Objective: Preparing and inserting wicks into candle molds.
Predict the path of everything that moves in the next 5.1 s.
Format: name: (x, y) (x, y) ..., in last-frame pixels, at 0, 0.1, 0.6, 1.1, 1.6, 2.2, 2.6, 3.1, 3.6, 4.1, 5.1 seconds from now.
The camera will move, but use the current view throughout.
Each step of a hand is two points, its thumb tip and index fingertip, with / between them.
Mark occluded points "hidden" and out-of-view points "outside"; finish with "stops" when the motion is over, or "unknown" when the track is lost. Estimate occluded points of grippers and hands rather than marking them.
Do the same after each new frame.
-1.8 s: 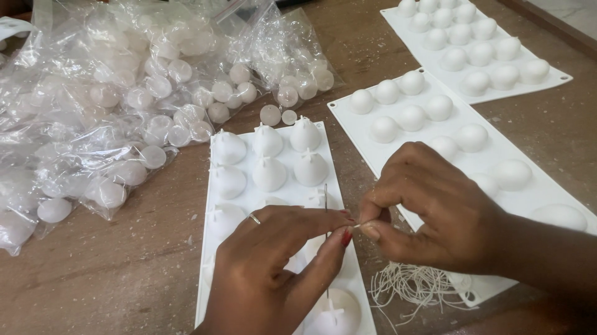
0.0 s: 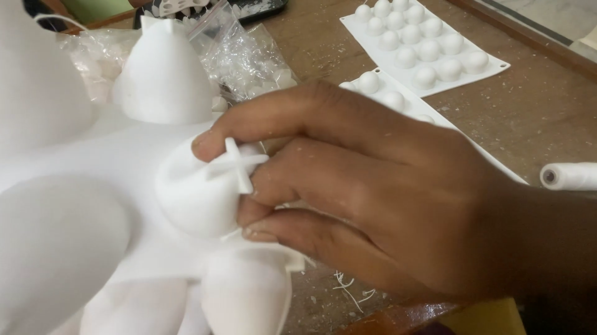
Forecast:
white silicone mold with cross-tipped cone cavities: (121, 195) (109, 200) (225, 238) (226, 239) (235, 229) (214, 217) stops
long metal needle: hidden hidden hidden hidden hidden (240, 169) (278, 232) (281, 240) (281, 237) (273, 221) (257, 234)
short white wick string: (231, 234) (233, 257) (306, 243) (261, 225) (288, 227) (314, 166) (281, 194) (285, 200) (286, 206) (300, 225) (266, 206)
right hand: (260, 242)/(267, 204) (265, 253)/(270, 212) (279, 229)/(278, 215) (262, 223)/(264, 213) (269, 204)/(276, 198) (302, 138)/(306, 132) (292, 198)/(296, 192) (296, 205)/(301, 196) (296, 213)/(300, 202) (293, 205)/(299, 194) (294, 237)/(286, 215)

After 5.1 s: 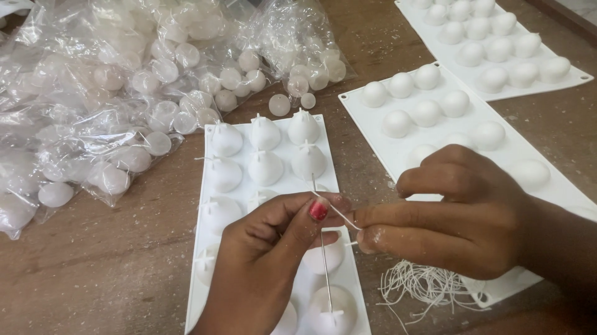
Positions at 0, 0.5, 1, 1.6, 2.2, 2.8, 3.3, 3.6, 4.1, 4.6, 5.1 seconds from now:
long metal needle: (323, 244) (319, 240) (327, 238) (311, 218) (311, 206) (313, 221) (316, 202) (315, 202) (319, 212) (314, 230) (320, 224)
short white wick string: (340, 214) (347, 229) (361, 224) (365, 212) (358, 219) (361, 199) (341, 248) (352, 237) (363, 234) (357, 240) (367, 254)
left hand: (315, 210)/(337, 207) (318, 211)/(337, 203) (338, 234)/(345, 209) (327, 226)/(332, 201) (329, 227)/(332, 197) (334, 230)/(331, 198) (327, 230)/(326, 213) (326, 228)/(329, 210) (337, 230)/(335, 196) (338, 226)/(328, 212) (345, 237)/(338, 201)
right hand: (378, 256)/(372, 230) (380, 254)/(370, 237) (397, 229)/(381, 214) (406, 225)/(394, 190) (364, 221)/(352, 200) (372, 203)/(362, 192) (354, 234)/(337, 202) (352, 233)/(341, 220) (357, 222)/(348, 224) (355, 228)/(347, 225) (363, 230)/(359, 227)

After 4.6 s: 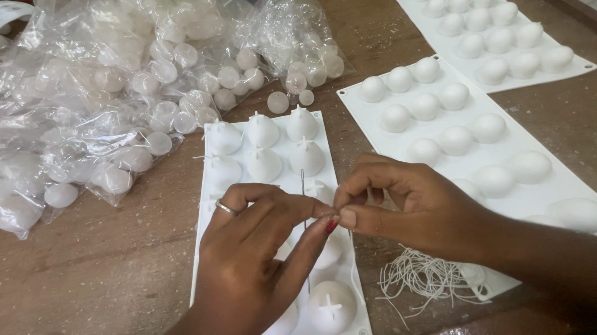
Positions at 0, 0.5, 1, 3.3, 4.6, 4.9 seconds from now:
long metal needle: (305, 228) (311, 222) (306, 234) hidden (319, 191) (318, 209)
short white wick string: (350, 237) (361, 251) (364, 256) (383, 232) (363, 203) (347, 207)
left hand: (329, 223)/(318, 210) (336, 234)/(328, 198) (334, 229)/(321, 218) outside (314, 206)/(339, 195) (313, 204)/(342, 200)
right hand: (348, 225)/(341, 221) (356, 226)/(352, 223) (351, 232)/(345, 229) (357, 203)/(354, 193) (361, 179)/(359, 162) (348, 188)/(347, 172)

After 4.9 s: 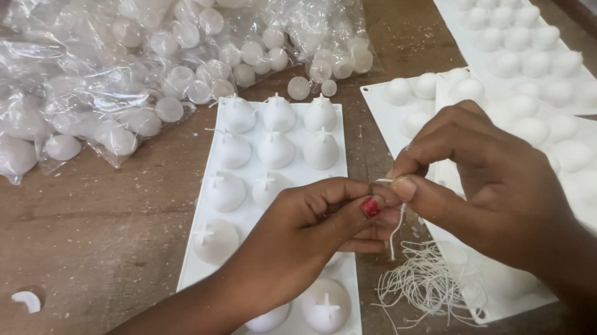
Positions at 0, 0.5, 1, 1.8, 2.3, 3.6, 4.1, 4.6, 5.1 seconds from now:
long metal needle: (371, 207) (375, 198) (395, 225) (390, 232) (388, 226) (392, 235) stops
short white wick string: (401, 209) (441, 195) (415, 234) (394, 223) (408, 210) (405, 218) (395, 219) (395, 220) (403, 241)
left hand: (370, 201)/(395, 202) (374, 215)/(391, 191) (391, 260)/(400, 253) (391, 257)/(399, 247) (382, 243)/(397, 226) (385, 253)/(396, 238) (383, 252)/(395, 240) (381, 252)/(396, 240) (381, 257)/(390, 254)
right hand: (405, 191)/(409, 174) (449, 166)/(451, 159) (415, 221)/(403, 212) (406, 226)/(398, 220) (414, 214)/(430, 212) (411, 218)/(433, 220) (404, 224)/(416, 216) (399, 222)/(405, 209) (402, 227)/(398, 220)

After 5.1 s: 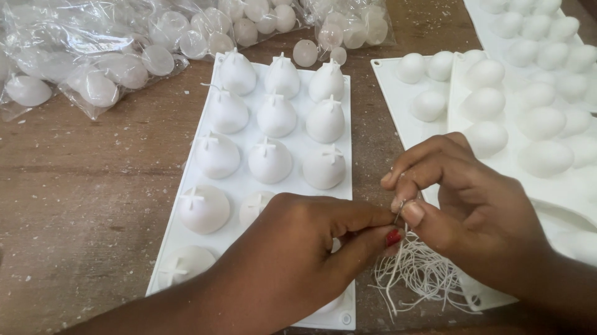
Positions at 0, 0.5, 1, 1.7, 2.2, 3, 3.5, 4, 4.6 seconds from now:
long metal needle: (396, 221) (396, 225) (395, 228) (390, 214) (379, 215) (365, 218) (413, 206) (480, 191) (477, 163)
short white wick string: (406, 228) (400, 240) (401, 237) (393, 246) (373, 195) (391, 193) (386, 208) (387, 186) (400, 180)
left hand: (385, 244)/(392, 240) (388, 222)/(393, 197) (381, 219)/(369, 188) (380, 216)/(362, 200) (371, 201)/(350, 177) (343, 180)/(344, 149) (355, 173)/(348, 155) (340, 164)/(347, 156) (367, 191)/(347, 181)
right hand: (407, 214)/(403, 206) (407, 219)/(403, 205) (408, 210)/(406, 203) (402, 206)/(395, 197) (387, 213)/(384, 175) (377, 221)/(371, 209) (391, 221)/(378, 202) (455, 211)/(439, 188) (473, 175)/(459, 163)

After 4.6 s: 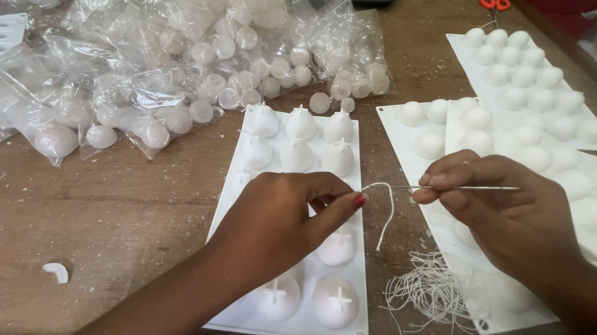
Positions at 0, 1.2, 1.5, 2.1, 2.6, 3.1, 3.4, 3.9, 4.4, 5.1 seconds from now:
white silicone mold with cross-tipped cone cavities: (292, 207) (293, 212) (297, 210) (289, 211) (293, 212) (298, 203) (304, 208) (305, 209) (313, 204) (313, 203)
long metal needle: (454, 188) (429, 187) (362, 179) (357, 195) (385, 180) (375, 175) (372, 171) (368, 166) (371, 189) (369, 209)
short white wick string: (391, 203) (416, 245) (391, 237) (373, 242) (405, 237) (382, 224) (379, 220) (385, 216) (401, 242) (397, 250)
left hand: (361, 209)/(349, 205) (259, 142)/(255, 148) (269, 132)/(278, 140) (270, 121)/(287, 132) (285, 139)/(269, 124) (295, 154)/(282, 132) (284, 160)/(290, 149) (297, 167)/(293, 161) (309, 168)/(306, 152) (309, 174)/(306, 164)
right hand: (452, 197)/(440, 188) (435, 179)/(422, 170) (367, 181)/(358, 174) (352, 181)/(345, 182) (377, 163)/(374, 170) (367, 156)/(361, 163) (368, 156)/(355, 162) (362, 163)/(348, 169) (359, 178)/(361, 184) (353, 189)/(356, 195)

